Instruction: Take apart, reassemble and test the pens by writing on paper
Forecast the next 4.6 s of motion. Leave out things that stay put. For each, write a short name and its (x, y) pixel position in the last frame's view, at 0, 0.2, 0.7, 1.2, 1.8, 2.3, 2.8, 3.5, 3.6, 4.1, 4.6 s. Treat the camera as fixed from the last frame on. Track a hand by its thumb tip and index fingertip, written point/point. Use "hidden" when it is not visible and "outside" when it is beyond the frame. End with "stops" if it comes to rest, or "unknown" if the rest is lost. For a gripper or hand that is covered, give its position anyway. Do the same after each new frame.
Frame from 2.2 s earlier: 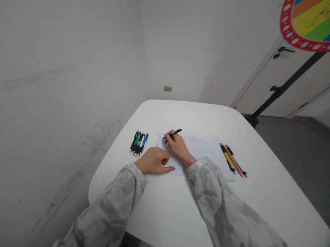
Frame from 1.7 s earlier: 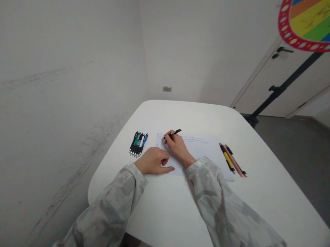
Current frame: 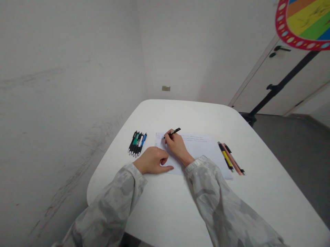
black pen: (172, 133) (172, 133) (173, 133) (173, 133) (174, 133) (173, 133) (188, 135) (247, 151) (260, 153) (236, 158) (235, 158)
left hand: (172, 168)/(162, 165) (172, 168)/(162, 165) (172, 167)/(162, 165) (172, 168)/(162, 165) (172, 168)/(162, 165) (172, 168)/(162, 165) (171, 167)/(161, 164) (172, 167)/(163, 165) (172, 167)/(162, 165) (172, 167)/(162, 165) (168, 154)/(159, 157)
right hand: (166, 134)/(166, 138) (166, 134)/(166, 139) (166, 134)/(166, 138) (166, 134)/(167, 138) (167, 134)/(168, 137) (167, 133)/(167, 137) (179, 136)/(178, 130) (248, 154)/(241, 138) (255, 150)/(247, 140) (236, 153)/(233, 145) (234, 152)/(234, 147)

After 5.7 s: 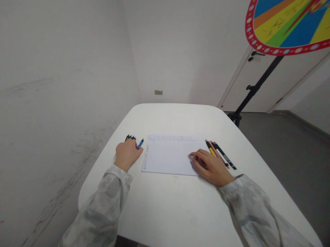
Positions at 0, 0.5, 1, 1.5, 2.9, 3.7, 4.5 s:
blue pen with black grip: (139, 145) (157, 146) (173, 153) (179, 152) stops
left hand: (139, 147)/(135, 149) (157, 146)/(155, 146) (173, 156)/(171, 153) (169, 153)/(168, 150) stops
right hand: (193, 161)/(189, 158) (194, 157)/(192, 156) (185, 162)/(183, 161) (193, 155)/(191, 153) (195, 152)/(193, 152) (197, 151)/(194, 154) (196, 153)/(193, 157)

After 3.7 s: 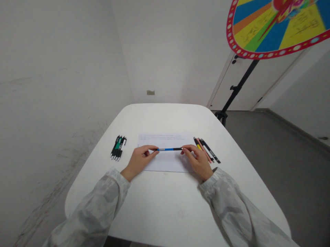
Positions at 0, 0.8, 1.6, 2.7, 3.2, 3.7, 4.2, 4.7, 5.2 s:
right hand: (183, 149)/(181, 151) (183, 151)/(181, 154) (182, 150)/(180, 154) (182, 150)/(180, 153) (181, 150)/(179, 152) (181, 150)/(179, 152) (180, 152)/(179, 149) (182, 151)/(179, 149) (187, 148)/(186, 145)

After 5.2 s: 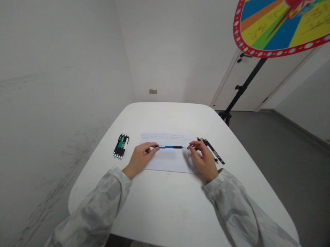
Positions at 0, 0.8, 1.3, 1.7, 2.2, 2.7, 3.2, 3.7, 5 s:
blue pen with black grip: (169, 147) (165, 144) (166, 147) (161, 146) (150, 145) stops
thin ink refill: hidden hidden hidden (181, 148) (185, 145) (178, 149) (173, 152) (172, 152) (166, 151)
silver pen tip cone: (188, 148) (183, 152) stops
left hand: (158, 148)/(158, 147) (155, 146)/(155, 144) (157, 148)/(158, 147) (153, 149)/(154, 147) (149, 151)/(146, 152) (153, 157)/(148, 160) (159, 153)/(157, 151) (160, 153)/(160, 153) (166, 161)/(161, 162)
right hand: (190, 147)/(189, 145) (184, 155)/(182, 152) (185, 151)/(184, 152) (190, 149)/(190, 152) (194, 147)/(194, 151) (189, 151)/(188, 154) (185, 152)/(184, 155) (185, 152)/(183, 154) (177, 155)/(180, 160)

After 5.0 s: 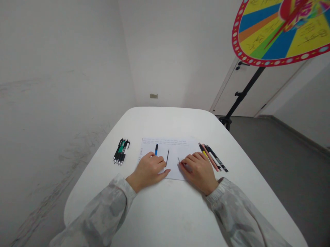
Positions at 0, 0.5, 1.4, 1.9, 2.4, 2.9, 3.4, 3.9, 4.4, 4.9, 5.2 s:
left hand: (169, 168)/(164, 169) (163, 162)/(164, 163) (157, 154)/(157, 154) (156, 152)/(156, 153) (152, 150)/(153, 149) (148, 150)/(149, 148) (149, 150)/(149, 148) (161, 155)/(160, 154) (169, 161)/(164, 160) (166, 161)/(164, 160) (165, 161)/(164, 160)
right hand: (180, 162)/(182, 167) (185, 164)/(180, 158) (182, 162)/(179, 159) (178, 162)/(174, 156) (187, 159)/(181, 152) (194, 155)/(188, 150) (193, 156)/(187, 151) (185, 163)/(182, 156) (184, 161)/(182, 158) (179, 164)/(177, 161) (179, 163)/(176, 162)

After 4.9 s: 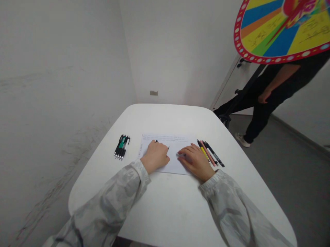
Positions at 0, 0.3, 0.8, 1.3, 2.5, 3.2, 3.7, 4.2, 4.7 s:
thin ink refill: (168, 150) (168, 150) (171, 150) (169, 150) (172, 151) (173, 152) (175, 154) (176, 153) (176, 150)
small pen spring: hidden (176, 156) (179, 153) (183, 150) hidden hidden hidden hidden hidden
left hand: (167, 155)/(165, 155) (166, 155)/(164, 155) (165, 155)/(166, 155) (163, 151)/(164, 150) (165, 152)/(166, 151) (165, 153)/(166, 152) (167, 154)/(169, 154) (167, 154)/(168, 153) (165, 150)/(162, 146)
right hand: (179, 158)/(178, 155) (179, 157)/(176, 156) (184, 152)/(183, 152) (185, 152)/(184, 152) (184, 153)/(181, 153) (183, 154)/(180, 154) (180, 155)/(179, 154) (182, 154)/(181, 154) (185, 152)/(185, 154)

